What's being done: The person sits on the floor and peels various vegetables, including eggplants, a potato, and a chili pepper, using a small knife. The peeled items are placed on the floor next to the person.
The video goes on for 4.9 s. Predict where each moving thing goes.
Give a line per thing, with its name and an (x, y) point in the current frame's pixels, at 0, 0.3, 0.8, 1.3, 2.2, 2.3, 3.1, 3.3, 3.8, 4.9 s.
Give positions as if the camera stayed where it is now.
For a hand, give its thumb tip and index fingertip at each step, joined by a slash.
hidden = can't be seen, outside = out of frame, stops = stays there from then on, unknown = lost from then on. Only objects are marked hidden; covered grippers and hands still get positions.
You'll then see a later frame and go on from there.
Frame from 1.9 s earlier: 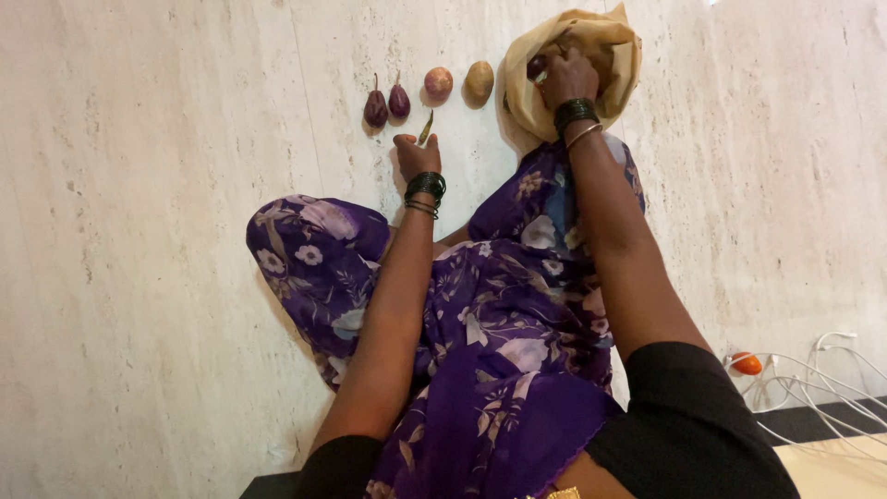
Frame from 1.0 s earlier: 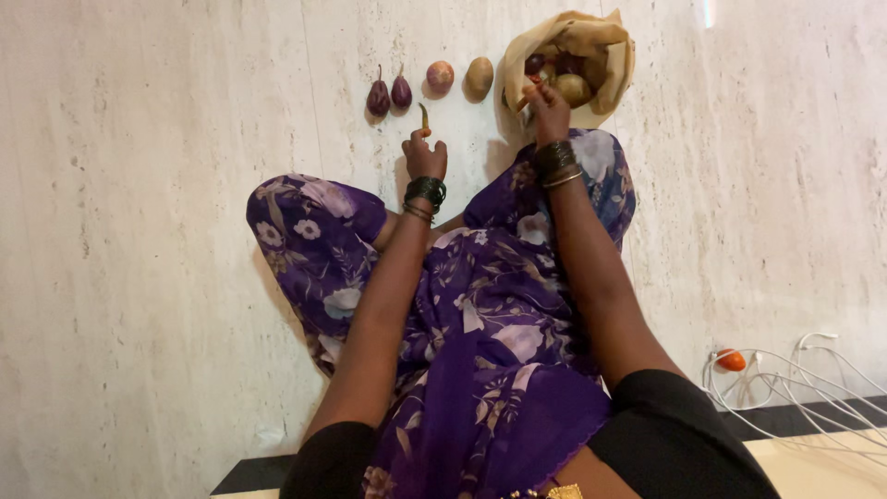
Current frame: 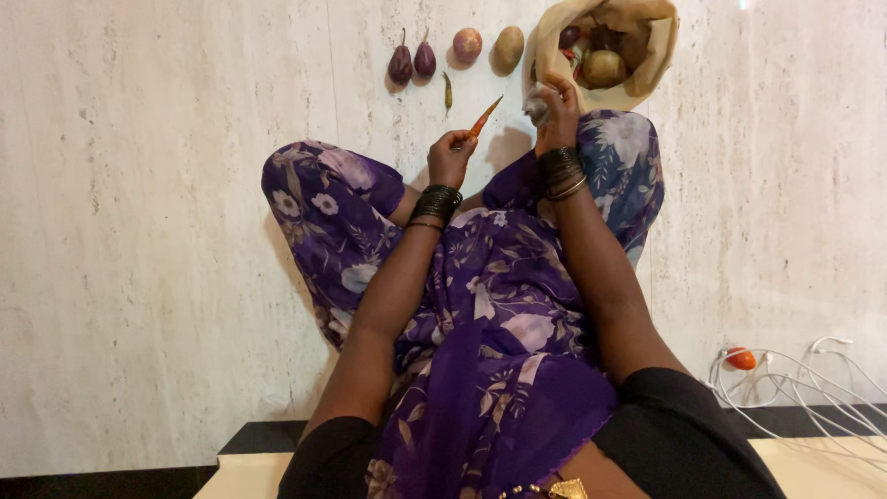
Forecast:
small folded gray-white cloth: (536, 105) (482, 146) (510, 113) (510, 110) (498, 124) (486, 137) (488, 142) (492, 130) (491, 139) (487, 136)
right hand: (543, 90)/(547, 77) (482, 139)/(481, 129) (515, 107)/(515, 94) (514, 104)/(512, 96) (506, 116)/(502, 106) (496, 128)/(491, 121) (494, 134)/(488, 125) (497, 125)/(494, 117) (496, 130)/(491, 123) (487, 129)/(488, 120)

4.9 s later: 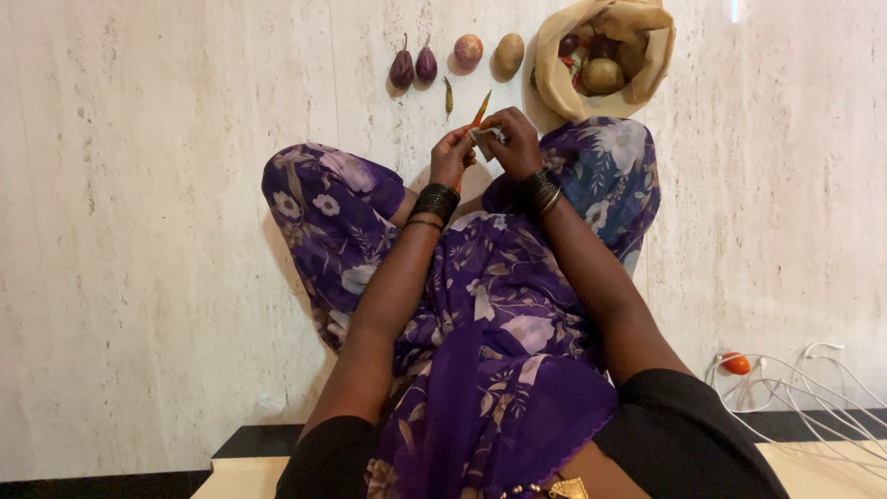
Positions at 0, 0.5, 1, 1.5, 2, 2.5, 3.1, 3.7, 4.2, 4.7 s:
red-orange chili pepper: (471, 132) (476, 132) (479, 135) (474, 137) (470, 133) (479, 132) (481, 131) (484, 129) (468, 119) (473, 113)
small folded gray-white cloth: (486, 141) (504, 125) (513, 115) (498, 130) (485, 144) (518, 110) (521, 107) (502, 124) (503, 123) (516, 108)
left hand: (469, 136)/(473, 128) (474, 139)/(476, 131) (477, 139)/(482, 133) (471, 138)/(477, 130) (464, 134)/(473, 124) (474, 136)/(480, 130) (475, 137)/(483, 129) (486, 128)/(479, 123) (467, 116)/(473, 109) (468, 118)/(465, 110)
right hand: (487, 134)/(488, 126) (504, 119)/(507, 110) (515, 108)/(519, 100) (497, 125)/(498, 117) (488, 141)/(487, 129) (523, 101)/(524, 94) (524, 100)/(524, 92) (498, 117)/(502, 103) (504, 118)/(500, 106) (515, 98)/(517, 84)

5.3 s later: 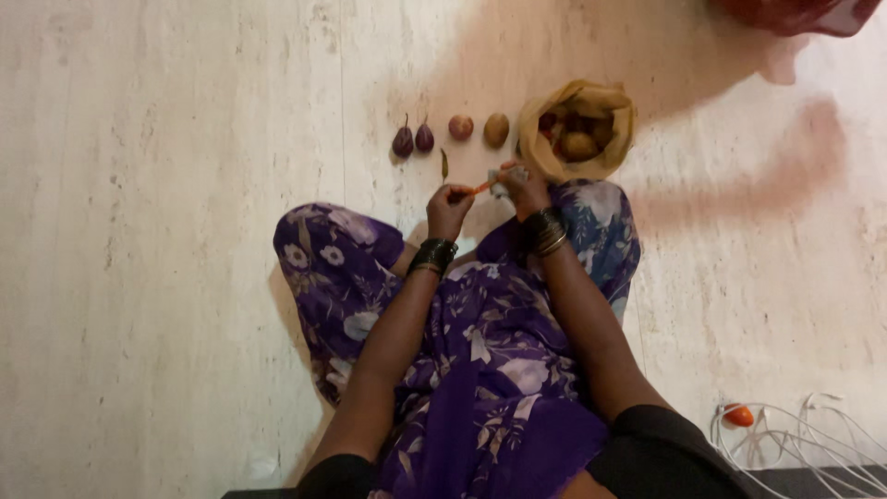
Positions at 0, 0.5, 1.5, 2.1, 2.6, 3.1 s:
small folded gray-white cloth: (500, 182) (483, 202) (480, 198) (477, 196) (492, 183) (486, 186)
right hand: (504, 174)/(506, 167) (482, 188)/(483, 180) (479, 192)/(477, 183) (473, 193)/(475, 186) (492, 177)/(499, 161) (480, 184)/(482, 170)

